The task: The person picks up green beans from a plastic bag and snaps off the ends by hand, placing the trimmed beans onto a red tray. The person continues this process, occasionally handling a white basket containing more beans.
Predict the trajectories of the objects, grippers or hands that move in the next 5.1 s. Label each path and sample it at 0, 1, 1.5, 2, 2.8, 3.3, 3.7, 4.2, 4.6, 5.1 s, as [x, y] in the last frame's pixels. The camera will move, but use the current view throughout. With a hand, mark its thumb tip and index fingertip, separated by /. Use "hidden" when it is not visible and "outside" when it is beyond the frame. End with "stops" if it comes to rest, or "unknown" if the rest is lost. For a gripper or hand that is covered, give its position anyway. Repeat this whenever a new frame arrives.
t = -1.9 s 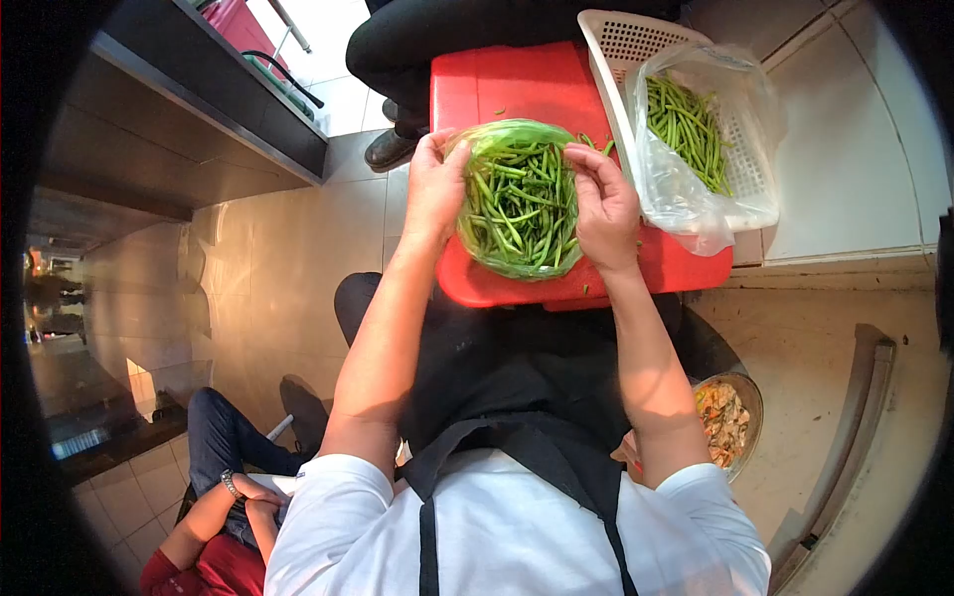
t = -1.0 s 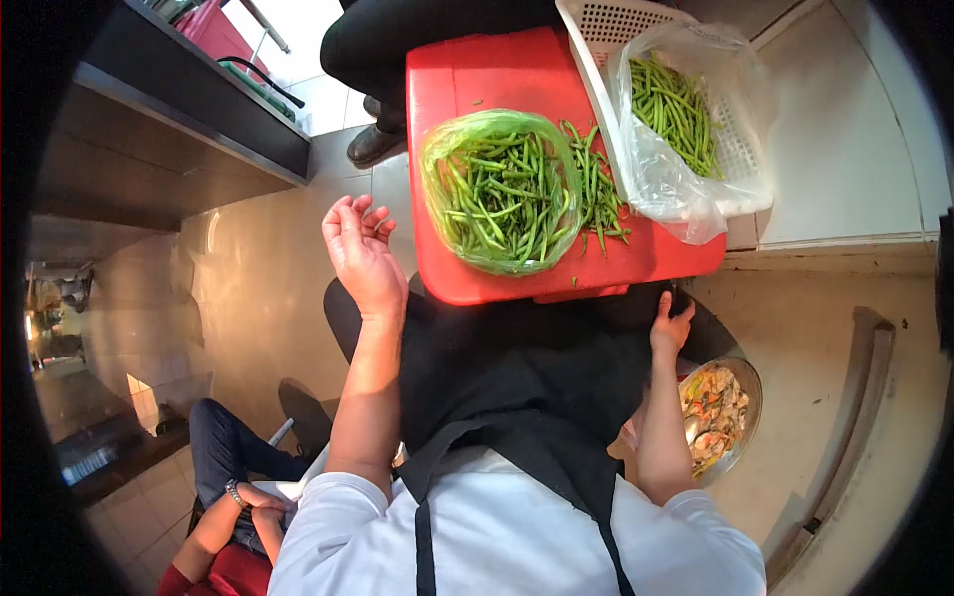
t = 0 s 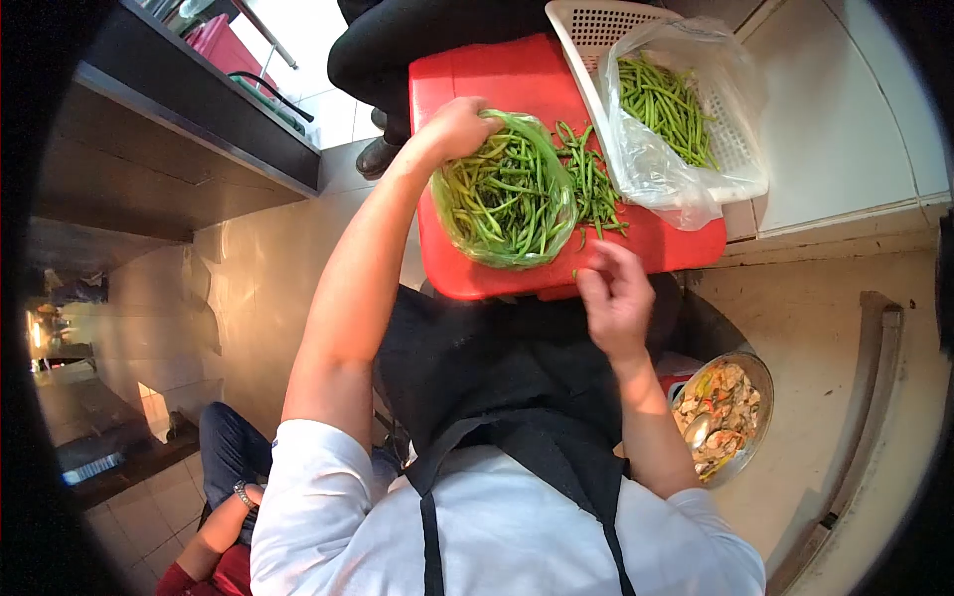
green plastic bag of beans: [504, 189] [494, 171] [484, 181] [495, 179] [498, 174] [496, 180] [496, 177] [498, 182] [501, 180] [497, 170]
left hand: [499, 124]/[487, 116] [474, 87]/[490, 98] [469, 109]/[480, 111] [441, 114]/[438, 112] [419, 141]/[434, 135] [415, 155]/[423, 144] [416, 157]/[424, 144] [410, 156]/[420, 143] [410, 157]/[422, 143] [402, 150]/[418, 132]
right hand: [582, 269]/[594, 247] [509, 178]/[522, 148] [483, 193]/[497, 134] [532, 163]/[535, 141] [490, 216]/[472, 205] [530, 190]/[515, 173] [514, 204]/[488, 185] [549, 154]/[541, 120] [545, 191]/[548, 163] [575, 233]/[579, 213]

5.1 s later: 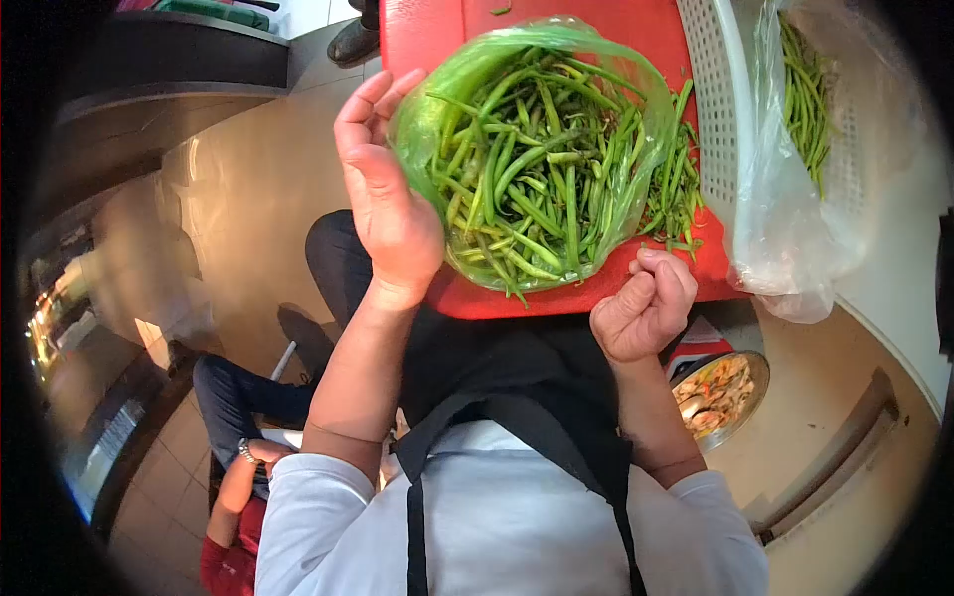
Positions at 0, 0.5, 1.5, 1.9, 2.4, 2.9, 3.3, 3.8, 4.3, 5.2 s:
green plastic bag of beans: [534, 155] [541, 160] [544, 152] [554, 241] stops
long green bean: hidden hidden [717, 283] [688, 295] [496, 410] [592, 346] [604, 450] [588, 380] [446, 355] [542, 365]
left hand: [342, 154]/[387, 72] [355, 141]/[403, 66] [365, 137]/[404, 98] [405, 356]/[364, 291] [580, 427]/[590, 393] [470, 433]/[421, 427] [576, 441]/[585, 466] [572, 396]/[568, 399] [387, 332]/[386, 301] [523, 374]/[527, 373]
right hand: [637, 270]/[654, 256] [604, 273]/[638, 265] [704, 309]/[718, 272] [717, 401]/[733, 346] [684, 394]/[648, 358] [671, 364]/[679, 356] [623, 446]/[642, 450] [582, 366]/[579, 359] [619, 347]/[637, 315] [557, 375]/[565, 373]

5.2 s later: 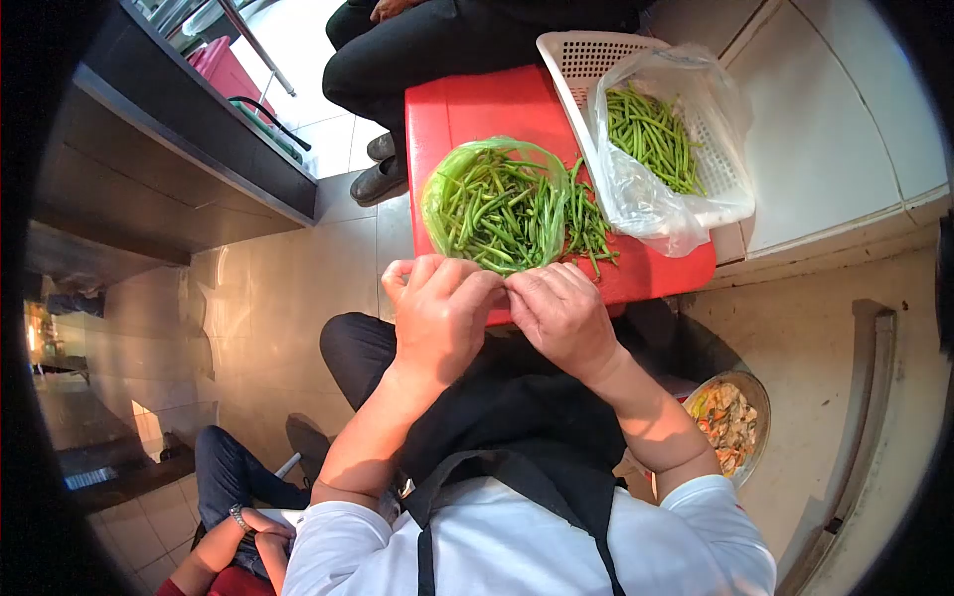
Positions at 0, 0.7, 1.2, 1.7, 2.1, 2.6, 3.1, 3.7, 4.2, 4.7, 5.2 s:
long green bean: [502, 282] [522, 299] [524, 297] [470, 259] [510, 269] [660, 187] hidden hidden hidden hidden hidden
left hand: [493, 295]/[493, 282] [518, 301]/[513, 294] [518, 294]/[512, 290] [428, 241]/[438, 238] [439, 241]/[450, 235] [382, 255]/[399, 248] [284, 257]/[369, 187] [269, 279]/[348, 191] [299, 290]/[406, 211] [160, 319]/[175, 241] [153, 340]/[159, 287]
right hand: [515, 297]/[516, 283] [531, 300]/[533, 292] [524, 305]/[523, 299] [571, 250]/[573, 224] [539, 271]/[543, 267] [643, 185]/[650, 181] [447, 392]/[444, 372] [412, 428]/[399, 415] [428, 425]/[387, 402] [357, 255]/[306, 262] [248, 271]/[210, 293]

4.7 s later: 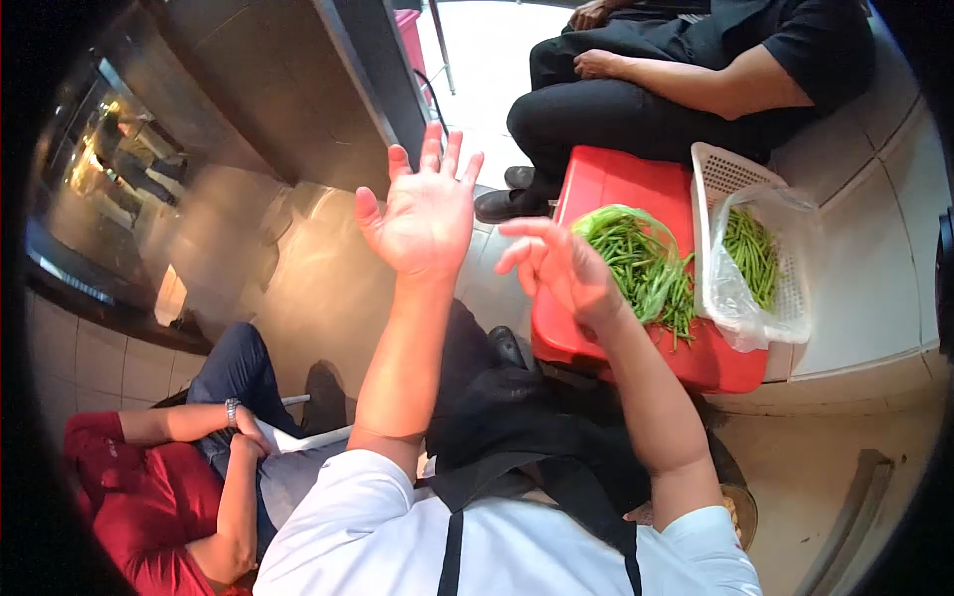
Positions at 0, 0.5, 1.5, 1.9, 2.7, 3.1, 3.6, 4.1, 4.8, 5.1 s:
left hand: [355, 190]/[403, 145] [317, 204]/[349, 170] [291, 214]/[326, 155] [268, 190]/[315, 148] [281, 153]/[322, 116] [286, 148]/[330, 111] [283, 134]/[331, 102] [297, 141]/[338, 107] [293, 157]/[331, 121] [317, 164]/[353, 129]
right hand: [561, 235]/[500, 225] [475, 201]/[402, 202] [470, 194]/[387, 203] [451, 145]/[363, 184] [510, 145]/[420, 149] [483, 115]/[437, 168] [522, 121]/[483, 182] [509, 100]/[477, 173] [548, 164]/[515, 221] [515, 145]/[497, 222]

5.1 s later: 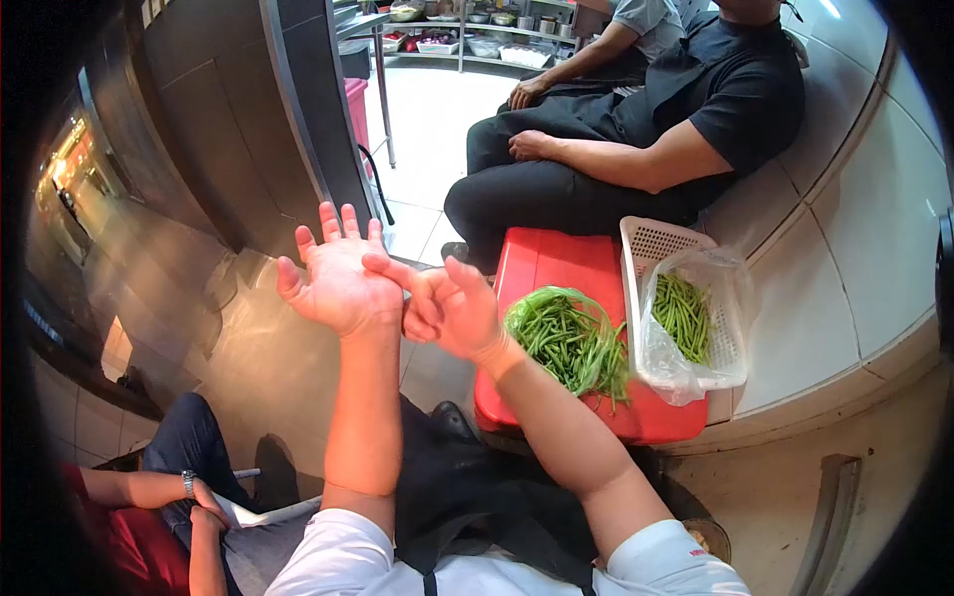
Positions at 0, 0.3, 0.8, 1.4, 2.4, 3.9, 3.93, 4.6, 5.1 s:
left hand: [277, 261]/[308, 226] [289, 269]/[319, 236] [286, 274]/[316, 239] [319, 275]/[351, 246] [282, 263]/[320, 227] [514, 375]/[514, 361] [526, 393]/[524, 380] [553, 454]/[548, 444] [553, 455]/[550, 445]
right hand: [457, 253]/[442, 322] [467, 266]/[452, 329] [458, 289]/[454, 348] [465, 320]/[469, 366] [400, 287]/[439, 327] [548, 451]/[556, 440] [562, 435]/[567, 424] [593, 320]/[586, 312] [588, 316]/[582, 314]

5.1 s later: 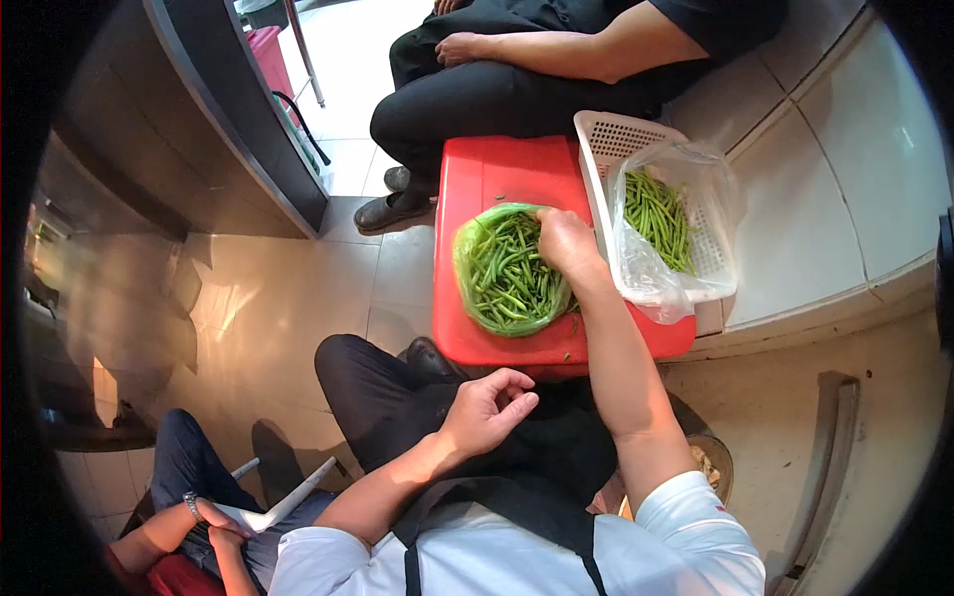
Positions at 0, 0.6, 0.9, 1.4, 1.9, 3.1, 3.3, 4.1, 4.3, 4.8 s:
slender green bean: hidden [541, 224] [540, 217] [501, 243] [524, 267] [500, 268] [499, 271] [504, 314] [514, 323] [545, 314]
left hand: [533, 399]/[528, 387] [519, 342]/[511, 326] [529, 237]/[528, 225] [481, 227]/[486, 225] [504, 279]/[514, 261] [475, 249]/[475, 247] [469, 252]/[466, 247] [491, 323]/[495, 314] [498, 331]/[504, 322] [525, 290]/[525, 288]
right hand: [550, 228]/[543, 226] [541, 227]/[545, 218] [535, 238]/[533, 223] [536, 287]/[530, 274] [535, 273]/[539, 267] [586, 304]/[592, 290] [565, 303]/[572, 280] [510, 328]/[521, 321] [522, 331]/[533, 330] [559, 334]/[563, 341]

